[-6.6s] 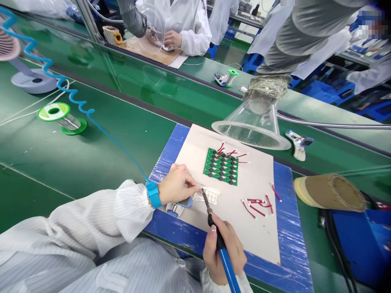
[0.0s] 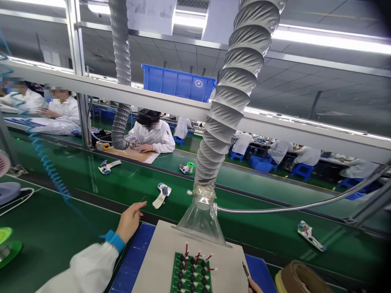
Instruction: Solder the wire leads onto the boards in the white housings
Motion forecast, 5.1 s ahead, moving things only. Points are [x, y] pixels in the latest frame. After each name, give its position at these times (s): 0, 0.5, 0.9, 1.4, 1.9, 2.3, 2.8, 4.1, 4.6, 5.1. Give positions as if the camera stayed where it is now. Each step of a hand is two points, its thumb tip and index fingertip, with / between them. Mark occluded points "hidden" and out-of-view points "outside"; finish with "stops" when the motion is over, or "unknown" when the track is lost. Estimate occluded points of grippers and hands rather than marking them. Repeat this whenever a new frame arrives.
white housing with circuit board: [162, 195] [159, 194] outside outside outside outside outside outside stops
left hand: [138, 208]/[147, 203] [153, 203]/[148, 203] outside outside outside outside outside outside outside outside

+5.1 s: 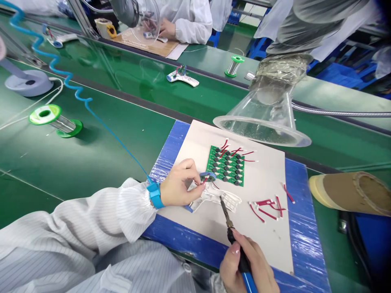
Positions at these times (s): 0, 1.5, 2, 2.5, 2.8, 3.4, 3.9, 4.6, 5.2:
blue-handled soldering iron: [237, 248] [241, 244] [239, 232] [232, 224] [233, 225] [255, 255] [241, 252] [243, 253] [245, 252]
white housing with circuit board: [210, 195] [208, 195] [213, 200] [211, 199] [209, 199] [214, 200] stops
left hand: [204, 184]/[200, 187] [205, 178]/[202, 178] [225, 185]/[231, 182] [208, 191]/[208, 199] [217, 192]/[218, 192] [217, 193]/[213, 199] stops
right hand: [236, 243]/[235, 233] [240, 237]/[239, 227] [232, 216]/[242, 202] [231, 223]/[235, 201] [228, 217]/[234, 202] [246, 247]/[253, 237] [233, 248]/[238, 238] [239, 247]/[239, 236] [239, 246]/[240, 235]

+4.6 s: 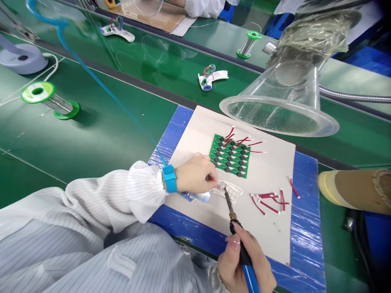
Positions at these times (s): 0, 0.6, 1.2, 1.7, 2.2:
blue-handled soldering iron: [240, 243] [243, 242] [239, 238] [240, 237] [248, 239]
right hand: [237, 237]/[238, 226] [237, 236]/[239, 226] [233, 229]/[234, 221] [234, 228]/[237, 221] [241, 228]/[244, 219]

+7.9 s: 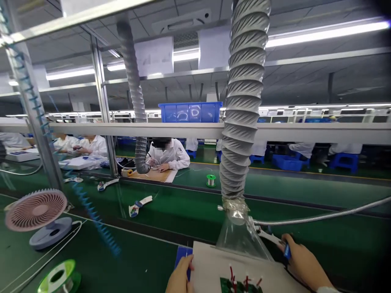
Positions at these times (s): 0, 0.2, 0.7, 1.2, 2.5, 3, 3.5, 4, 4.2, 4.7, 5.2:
blue-handled soldering iron: [287, 251] [329, 284] outside outside outside outside outside outside outside outside outside
white housing with circuit board: [269, 236] [291, 256] outside outside outside outside outside outside outside outside outside
left hand: [188, 286]/[194, 257] [186, 284]/[197, 268] [187, 276]/[196, 265] outside outside outside outside outside outside outside outside
right hand: [285, 245]/[281, 244] [311, 271]/[311, 271] outside outside outside outside outside outside outside outside outside

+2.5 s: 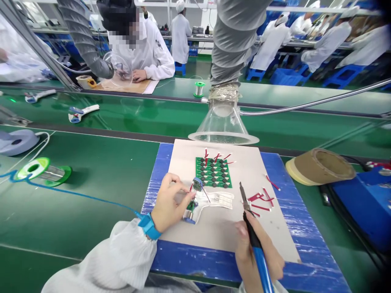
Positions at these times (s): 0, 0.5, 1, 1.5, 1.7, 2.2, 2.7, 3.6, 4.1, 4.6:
blue-handled soldering iron: [255, 240] [244, 243] [240, 240] [241, 240] [243, 237] [238, 233] [238, 232] [237, 230] [243, 228] [246, 231]
left hand: [191, 192]/[190, 194] [190, 191]/[188, 194] [191, 191]/[188, 194] [192, 192]/[189, 194] [192, 191]/[189, 193] [195, 191]/[190, 193] [195, 191]/[191, 194] [189, 195]/[186, 203] [179, 183]/[192, 175] [188, 186]/[196, 178]
right hand: [241, 226]/[245, 215] [240, 237]/[236, 227] [237, 236]/[235, 226] [239, 235]/[235, 228] [242, 234]/[237, 228] [236, 228]/[232, 223] [235, 227]/[232, 222] [236, 227]/[231, 221] [238, 223]/[236, 214] [242, 229]/[238, 218]

